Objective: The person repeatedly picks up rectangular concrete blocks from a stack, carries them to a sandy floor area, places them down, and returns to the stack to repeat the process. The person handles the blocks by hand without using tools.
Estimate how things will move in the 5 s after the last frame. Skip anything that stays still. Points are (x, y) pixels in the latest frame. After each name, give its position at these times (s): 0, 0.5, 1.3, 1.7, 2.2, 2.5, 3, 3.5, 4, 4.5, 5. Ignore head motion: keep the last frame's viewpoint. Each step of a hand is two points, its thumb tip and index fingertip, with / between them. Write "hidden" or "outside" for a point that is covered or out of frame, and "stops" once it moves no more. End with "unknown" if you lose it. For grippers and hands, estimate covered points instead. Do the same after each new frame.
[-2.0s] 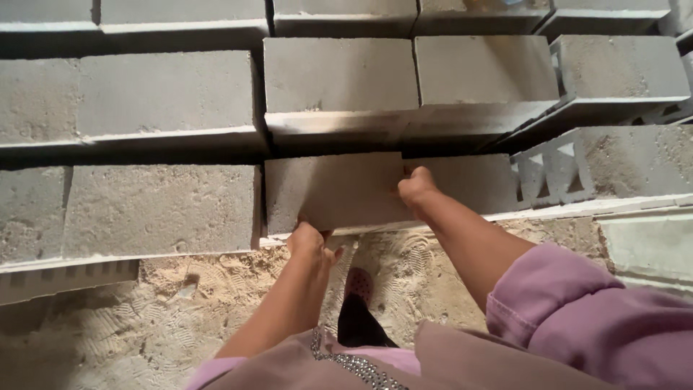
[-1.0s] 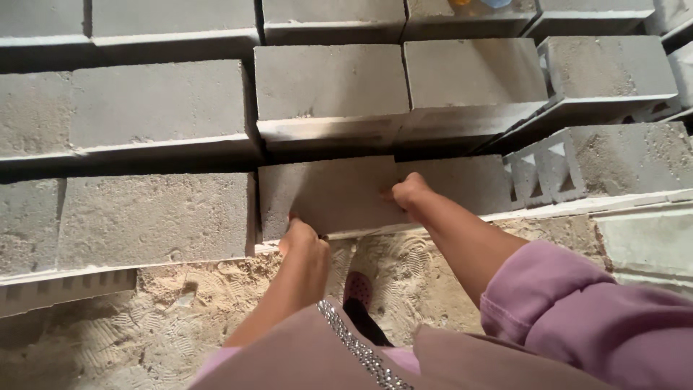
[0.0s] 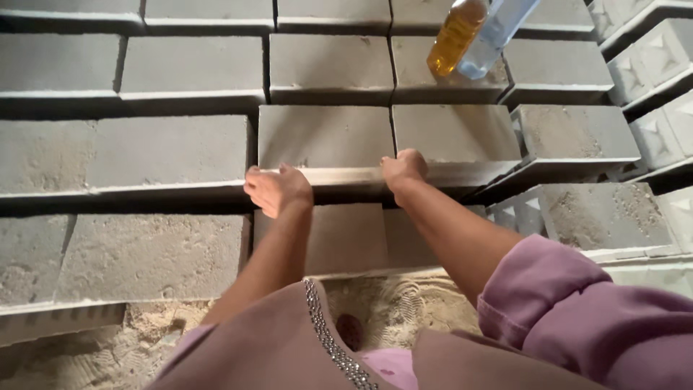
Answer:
smooth gray concrete block: (326, 140) (329, 144) (332, 149) (331, 150) (332, 153) (331, 165) (332, 166) (332, 171) (329, 172) (341, 209) (428, 271)
left hand: (285, 166)/(258, 172) (277, 137)/(266, 148) (289, 146)/(273, 152) (293, 148)/(272, 154) (295, 153)/(275, 162) (293, 172)/(273, 184) (291, 176)/(271, 187) (280, 179)/(275, 185) (283, 176)/(273, 188) (296, 199)/(280, 206) (394, 248)/(363, 240)
right hand: (382, 162)/(392, 166) (387, 164)/(401, 161) (388, 163)/(394, 166) (385, 167)/(396, 165) (401, 164)/(399, 167) (393, 163)/(400, 176) (389, 157)/(381, 162) (390, 165)/(388, 166) (387, 173)/(399, 172) (404, 227)/(416, 226) (496, 334)/(497, 337)

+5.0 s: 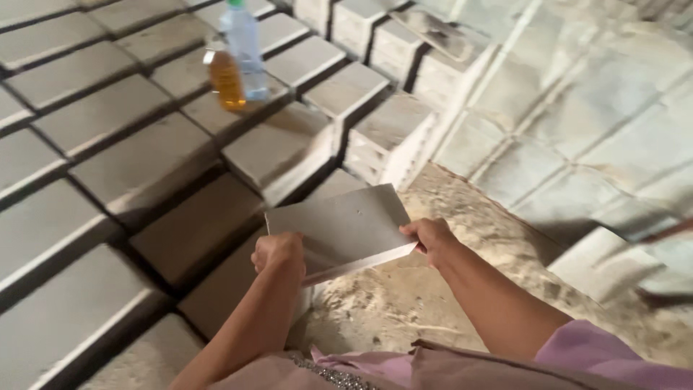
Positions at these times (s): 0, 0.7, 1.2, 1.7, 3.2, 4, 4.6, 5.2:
smooth gray concrete block: (339, 232) (502, 294) (568, 312) (624, 372) outside outside outside outside
left hand: (300, 230)/(278, 247) (463, 282)/(446, 287) (529, 278)/(509, 285) (584, 318)/(559, 319) outside outside outside outside
right hand: (402, 228)/(405, 229) (573, 310)/(573, 310) (653, 364)/(654, 367) outside outside outside outside outside

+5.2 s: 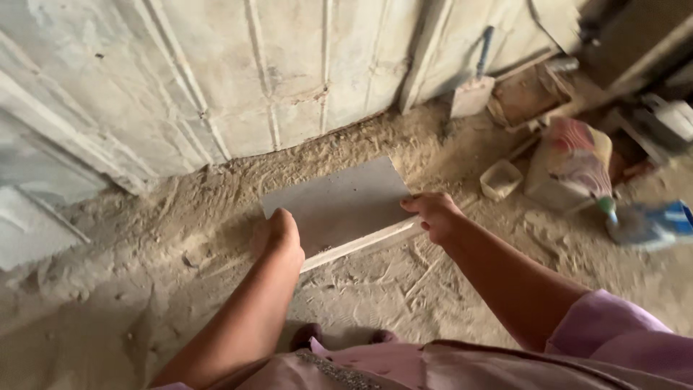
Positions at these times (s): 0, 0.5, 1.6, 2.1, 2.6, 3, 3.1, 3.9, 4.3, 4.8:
smooth gray concrete block: (340, 210) (373, 216) (348, 240) (337, 240) (325, 220) (326, 222) (325, 224) hidden hidden hidden
left hand: (290, 218)/(286, 230) (327, 232)/(324, 245) (306, 247)/(305, 255) (301, 245)/(302, 250) (291, 223)/(291, 225) (296, 220)/(292, 223) (289, 219)/(285, 222) outside unknown
right hand: (403, 200)/(404, 200) (431, 201)/(433, 198) (399, 225)/(401, 225) (377, 234)/(377, 236) (360, 213)/(365, 215) (354, 217)/(363, 210) (345, 212)/(348, 209) (282, 317)/(290, 307) unknown

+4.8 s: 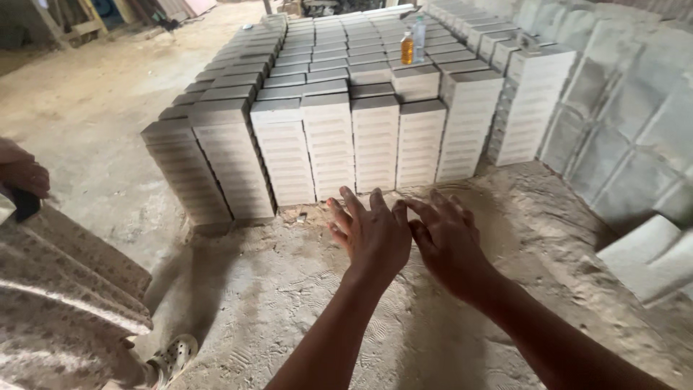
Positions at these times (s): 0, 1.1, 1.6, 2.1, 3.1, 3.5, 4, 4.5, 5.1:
left hand: (400, 201)/(377, 192) (395, 104)/(386, 106) (396, 70)/(392, 78) (423, 46)/(415, 49) (467, 41)/(459, 44) (474, 45)/(465, 48) (469, 69)/(459, 73) (468, 80)/(453, 83) (464, 80)/(451, 85)
right hand: (414, 225)/(411, 201) (390, 112)/(392, 103) (394, 81)/(399, 80) (426, 51)/(436, 49) (468, 45)/(473, 47) (477, 54)/(482, 52) (491, 78)/(496, 75) stops

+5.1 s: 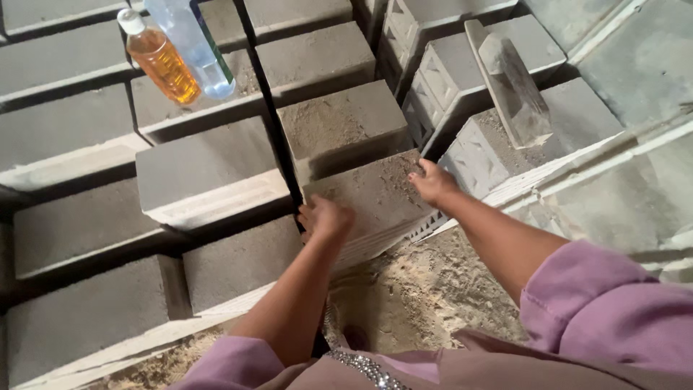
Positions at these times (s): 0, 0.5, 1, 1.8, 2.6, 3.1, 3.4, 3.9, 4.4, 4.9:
rough, crumb-covered concrete block: (368, 198) (366, 199) (366, 197) (367, 198) (368, 210) (381, 225) (396, 241) (409, 279) (443, 359) outside
left hand: (339, 201)/(310, 198) (364, 226)/(338, 196) (363, 225)/(343, 195) (354, 234)/(347, 195) (337, 220)/(298, 214) (329, 218)/(309, 228) (366, 236)/(322, 230) (398, 246)/(338, 225) (447, 328)/(401, 288) outside
right hand: (408, 175)/(423, 157) (391, 186)/(406, 163) (393, 185)/(405, 159) (401, 188)/(415, 160) (404, 198)/(424, 183) (427, 202)/(439, 203) (453, 203)/(462, 220) (482, 252)/(467, 296) (545, 384)/outside outside

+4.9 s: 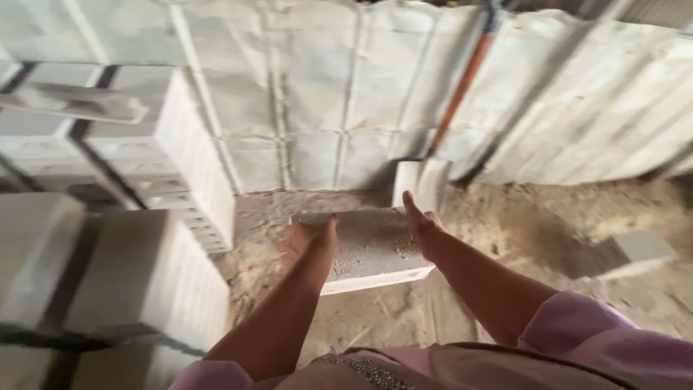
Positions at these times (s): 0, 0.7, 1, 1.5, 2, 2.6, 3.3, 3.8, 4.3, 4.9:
rough, crumb-covered concrete block: (364, 248) (530, 287) (560, 283) (611, 265) outside outside outside outside outside outside
left hand: (337, 218)/(295, 234) (520, 250)/(465, 255) (554, 239)/(500, 243) (614, 217)/(561, 212) outside/(640, 242) outside outside outside outside outside
right hand: (408, 190)/(419, 219) (589, 247)/(586, 279) (626, 256)/(614, 286) (689, 258)/(665, 291) outside outside outside outside outside outside

